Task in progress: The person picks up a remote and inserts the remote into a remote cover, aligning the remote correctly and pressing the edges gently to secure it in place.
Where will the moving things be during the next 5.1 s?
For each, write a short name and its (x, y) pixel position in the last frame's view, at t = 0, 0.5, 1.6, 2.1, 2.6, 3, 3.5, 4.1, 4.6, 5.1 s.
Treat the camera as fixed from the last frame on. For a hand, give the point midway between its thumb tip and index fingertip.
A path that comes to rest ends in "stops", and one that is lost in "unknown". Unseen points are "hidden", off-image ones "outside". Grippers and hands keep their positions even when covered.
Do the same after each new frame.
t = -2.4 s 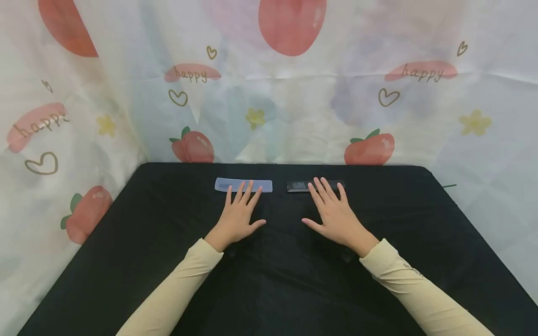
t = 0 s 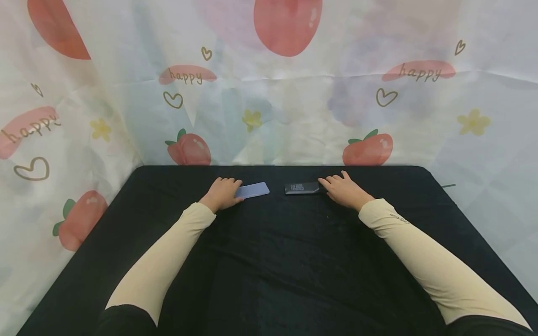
translucent blue remote cover: (241, 192) (242, 198) (252, 199) (254, 209) (253, 209) (258, 218) (261, 216) (262, 205) stops
left hand: (252, 191) (251, 191) (270, 193) (272, 195) (267, 206) (267, 214) (268, 216) (270, 203) (273, 202) (275, 202)

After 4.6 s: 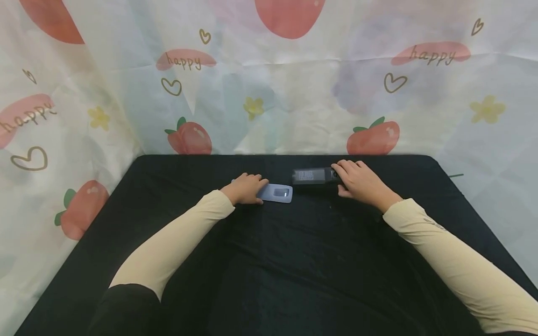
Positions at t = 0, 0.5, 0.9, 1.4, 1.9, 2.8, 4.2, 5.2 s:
black remote control: (325, 175) (320, 179) (313, 186) (313, 192) stops
left hand: (275, 193) (277, 193) (278, 196) (281, 194) (287, 192) (287, 189) (287, 192) (292, 190)
right hand: (345, 175) (340, 179) (333, 185) (333, 192) (334, 195) (332, 197) (332, 192) (330, 192)

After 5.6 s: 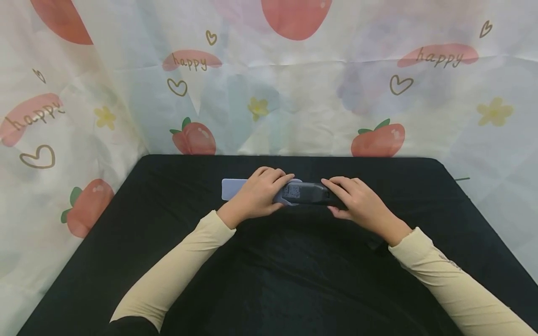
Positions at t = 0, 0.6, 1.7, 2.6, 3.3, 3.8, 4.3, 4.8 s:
translucent blue remote cover: (261, 191) (261, 191) (265, 197) (265, 194) (275, 184) (274, 188) (271, 187) (267, 188)
black remote control: (318, 193) (320, 196) (321, 201) (317, 191) (315, 184) (313, 187) (307, 189) (304, 190)
right hand: (335, 193) (337, 195) (331, 199) (332, 190) (332, 181) (336, 186) (331, 189) (326, 193)

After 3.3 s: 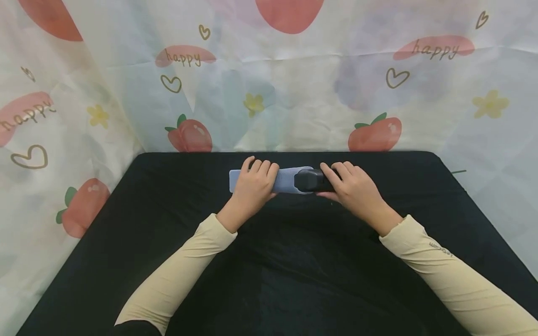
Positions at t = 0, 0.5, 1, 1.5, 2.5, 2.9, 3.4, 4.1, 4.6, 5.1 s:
translucent blue remote cover: (272, 181) (270, 185) (267, 184) (263, 185) (271, 177) (270, 178) (267, 181) (270, 153) (265, 164) (268, 180)
black remote control: (311, 180) (310, 183) (304, 185) (300, 186) (300, 179) (299, 180) (294, 182) (292, 163) (291, 172) (291, 185)
left hand: (286, 180) (287, 186) (289, 178) (290, 177) (272, 170) (273, 173) (277, 176) (289, 171) (288, 166) (290, 178)
right hand: (328, 177) (333, 181) (327, 185) (322, 188) (330, 180) (325, 180) (317, 184) (325, 172) (322, 180) (323, 180)

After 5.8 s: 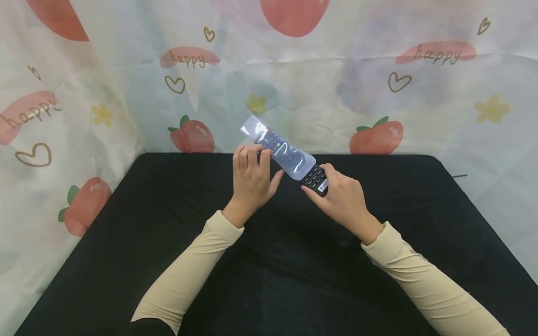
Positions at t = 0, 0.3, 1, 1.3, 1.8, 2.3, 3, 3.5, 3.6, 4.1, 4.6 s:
translucent blue remote cover: (278, 148) (275, 142) (277, 145) (278, 155) (273, 151) (270, 157) (269, 183) (269, 192) (268, 197) (263, 200) (260, 203)
black remote control: (295, 162) (289, 157) (291, 161) (291, 167) (287, 163) (289, 167) (286, 190) (285, 194) (284, 198) (280, 199) (278, 202)
left hand: (285, 161) (289, 168) (289, 169) (293, 177) (292, 172) (288, 176) (296, 201) (295, 203) (295, 199) (297, 188) (299, 192)
right hand: (320, 181) (315, 178) (319, 179) (321, 182) (317, 176) (322, 183) (315, 199) (315, 196) (316, 198) (312, 198) (309, 201)

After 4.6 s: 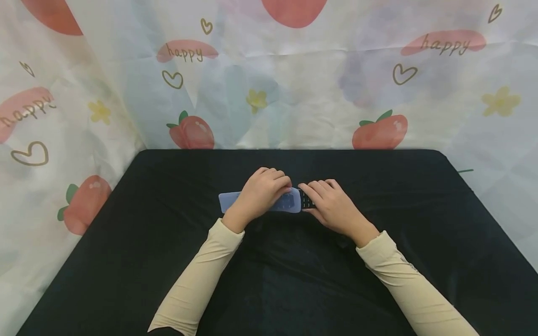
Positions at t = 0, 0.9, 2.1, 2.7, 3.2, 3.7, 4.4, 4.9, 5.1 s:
translucent blue remote cover: (261, 201) (265, 197) (280, 169) (278, 175) (266, 195) (260, 204) (256, 203) (275, 181) (273, 181)
black remote control: (279, 200) (284, 197) (293, 177) (290, 181) (283, 197) (278, 205) (272, 206) (288, 188) (286, 190)
right hand: (310, 199) (314, 196) (322, 190) (320, 187) (314, 199) (310, 206) (304, 212) (315, 197) (313, 199)

